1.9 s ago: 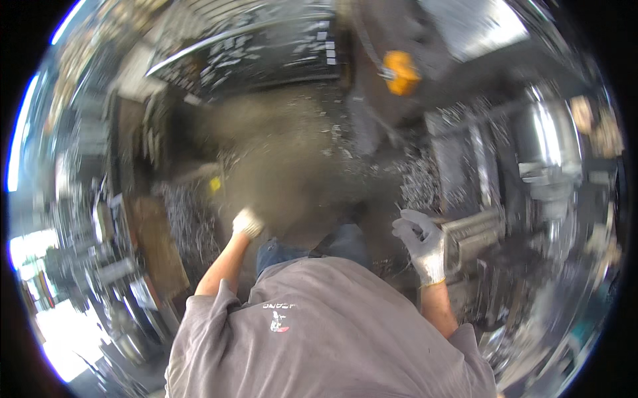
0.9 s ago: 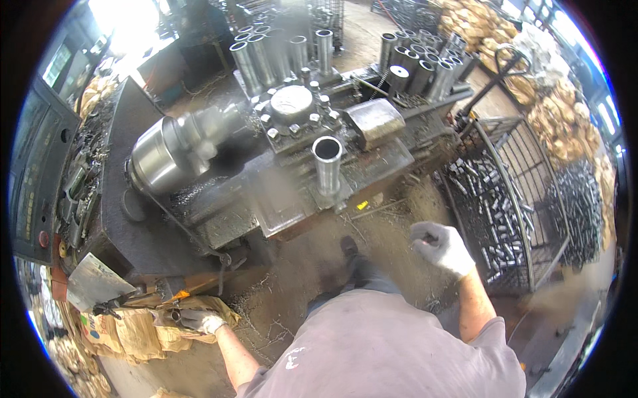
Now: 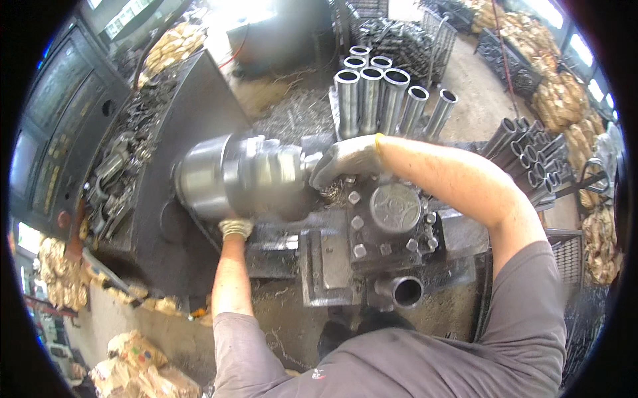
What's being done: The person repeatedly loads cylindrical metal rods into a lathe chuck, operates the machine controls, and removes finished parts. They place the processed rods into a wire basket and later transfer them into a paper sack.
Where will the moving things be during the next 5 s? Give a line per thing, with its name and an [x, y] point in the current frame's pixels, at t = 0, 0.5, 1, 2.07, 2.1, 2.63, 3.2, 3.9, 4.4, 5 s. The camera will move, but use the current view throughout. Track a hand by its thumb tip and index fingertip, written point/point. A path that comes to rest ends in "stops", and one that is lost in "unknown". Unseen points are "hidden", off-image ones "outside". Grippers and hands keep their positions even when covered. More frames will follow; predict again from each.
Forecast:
steel tube with flared end: [312, 165] [312, 165] [300, 159] [312, 166] [312, 166] [344, 133] [306, 296] [407, 284] [399, 298] [399, 298]
steel tube with flared end: [401, 291] [401, 291] [401, 291] [401, 291] [401, 291] [401, 291] [401, 291] [401, 291] [332, 265] [267, 286]
split steel sleeve half: hidden hidden hidden hidden hidden [361, 138] [303, 298] [285, 300] [278, 298] [286, 289]
split steel sleeve half: hidden hidden hidden hidden hidden [363, 123] [346, 200] [324, 285] [324, 285] [327, 271]
left hand: [249, 212]/[239, 203] [311, 216]/[310, 198] [295, 236]/[289, 207] [272, 195]/[250, 188] [281, 207]/[262, 199] [349, 268]/[337, 244] [310, 280]/[311, 273] [248, 274]/[285, 266] [266, 288]/[278, 254] [232, 253]/[263, 253]
right hand: [324, 184]/[316, 178] [357, 89]/[358, 73] [315, 180]/[316, 169] [323, 183]/[324, 168] [328, 184]/[329, 170] [393, 147]/[391, 125] [320, 323]/[327, 315] [389, 297]/[398, 281] [328, 276]/[336, 251] [322, 292]/[330, 280]

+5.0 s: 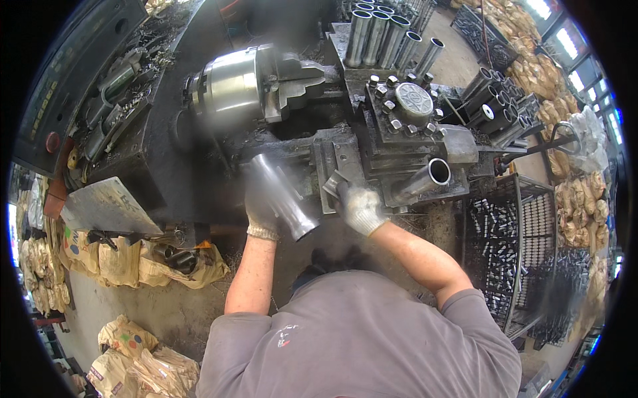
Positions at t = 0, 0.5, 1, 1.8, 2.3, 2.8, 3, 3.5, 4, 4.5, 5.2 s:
steel tube with flared end: [424, 180] [424, 180] [424, 180] [424, 180] [424, 180] [424, 180] [424, 180] [407, 190] outside outside outside
steel tube with flared end: [284, 197] [336, 183] [337, 79] [332, 87] [326, 78] [326, 78] [326, 78] [326, 78] hidden hidden hidden
split steel sleeve half: [315, 185] [324, 173] [336, 83] hidden hidden hidden hidden hidden hidden hidden hidden
split steel sleeve half: [337, 185] [339, 173] [329, 73] hidden hidden hidden hidden hidden hidden hidden hidden
left hand: [242, 170]/[276, 167] [282, 151]/[315, 137] [281, 179]/[277, 172] [186, 267]/[199, 267] [182, 266]/[189, 268] [86, 110]/[68, 105] [107, 134]/[93, 119] [297, 310]/[287, 302] outside [454, 365]/[454, 360] [474, 370]/[468, 367]
right hand: [336, 203]/[343, 191] [322, 200]/[331, 183] [373, 77]/[359, 65] [350, 97]/[347, 91] [361, 65]/[360, 48] [477, 143]/[476, 129] [476, 176]/[475, 159] [389, 206]/[389, 187] outside outside outside

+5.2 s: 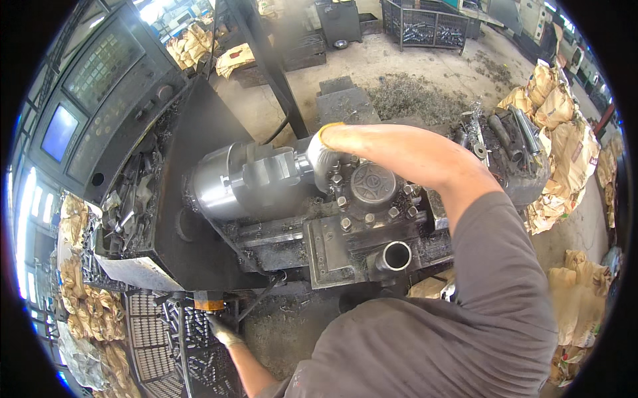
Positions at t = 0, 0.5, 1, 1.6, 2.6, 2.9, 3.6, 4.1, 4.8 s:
steel tube with flared end: [390, 260] [390, 260] [390, 260] [390, 260] [390, 260] [390, 260] [313, 309] [272, 238] [306, 164]
steel tube with flared end: [303, 163] [302, 164] [297, 169] [322, 158] [329, 267] [451, 308] hidden hidden hidden
split steel sleeve half: hidden hidden hidden hidden [323, 280] [290, 286] [301, 311] [270, 241] hidden
split steel sleeve half: hidden hidden hidden hidden hidden [327, 258] [333, 263] [293, 224] hidden
left hand: [207, 323]/[215, 322] [235, 229]/[211, 206] [231, 178]/[223, 146] [231, 181]/[217, 160] [313, 261]/[324, 254] [273, 265]/[297, 263] [289, 277]/[311, 279] [253, 242]/[263, 220] [255, 316]/[260, 309]
right hand: [325, 195]/[327, 183] [317, 146]/[320, 139] [317, 154]/[318, 146] [352, 160]/[349, 147] [342, 297]/[345, 282] [447, 332]/[449, 331] [338, 289]/[334, 263] [274, 267]/[286, 237] [325, 180]/[315, 165]

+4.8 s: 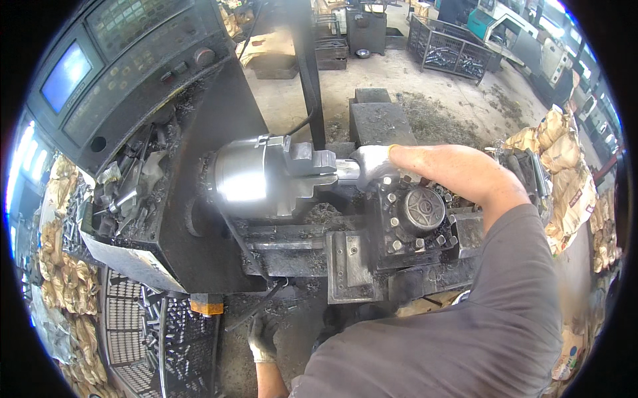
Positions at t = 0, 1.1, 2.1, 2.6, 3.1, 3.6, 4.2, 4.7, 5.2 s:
steel tube with flared end: [346, 170] [330, 179] hidden hidden hidden hidden hidden hidden hidden
steel tube with flared end: hidden hidden hidden hidden hidden hidden hidden [147, 311] outside
steel tube with flared end: hidden hidden hidden hidden hidden hidden hidden [146, 297] outside
left hand: [255, 319]/[260, 311] [201, 315]/[182, 310] [275, 366]/[270, 364] outside outside outside [164, 384]/[168, 385] [166, 382]/[168, 382] outside
right hand: [362, 191]/[351, 172] [396, 246]/[390, 229] [309, 347]/[301, 337] outside outside [164, 368]/[165, 364] [159, 295]/[158, 287] [152, 304]/[149, 298] outside

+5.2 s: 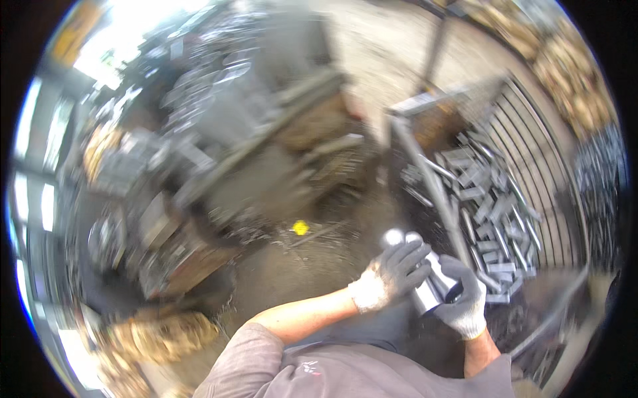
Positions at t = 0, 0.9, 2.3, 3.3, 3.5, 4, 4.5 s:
steel tube with flared end: [414, 279] [123, 282] stops
steel tube with flared end: [435, 269] [134, 284] [129, 281] stops
metal plug gauge: [156, 173] [156, 173] [151, 190] [140, 215] [137, 216] [136, 217] [200, 163]
left hand: [407, 288]/[427, 264] [143, 276]/[139, 273] [77, 204]/[76, 207] [126, 232]/[122, 223] stops
right hand: [424, 300]/[445, 272] [136, 290]/[127, 275] [134, 191]/[129, 177] [142, 208]/[144, 204] [138, 215]/[140, 209] [135, 218]/[141, 210] [188, 154]/[190, 149]

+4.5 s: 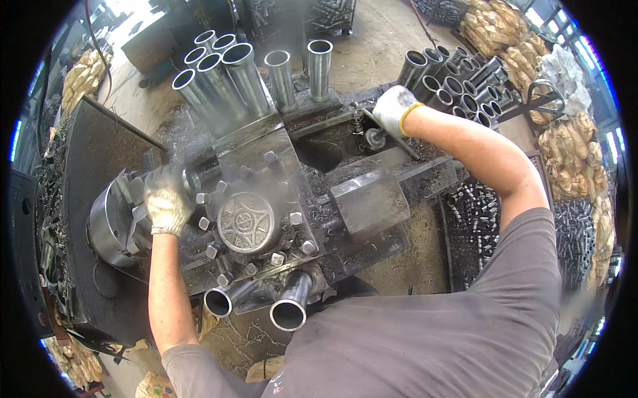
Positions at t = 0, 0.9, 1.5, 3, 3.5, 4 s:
steel tube with flared end: [190, 182] [190, 180] [144, 213] [315, 285] stops
split steel sleeve half: hidden hidden [184, 200] [197, 315] hidden hidden
split steel sleeve half: hidden hidden [185, 163] [234, 316] [193, 306] [183, 155]
steel tube with flared end: [228, 297] [228, 297] [228, 297] [194, 306] [192, 313] [154, 185]
left hand: [188, 190]/[181, 169] [122, 211]/[102, 196] [140, 246]/[113, 223] [163, 303]/[179, 280] [158, 308]/[173, 283] [187, 298]/[191, 284]
right hand: [396, 125]/[393, 120] [208, 185]/[208, 179] [216, 233]/[202, 181] [288, 332]/[281, 321] [204, 324]/[218, 296] [205, 155]/[190, 139]

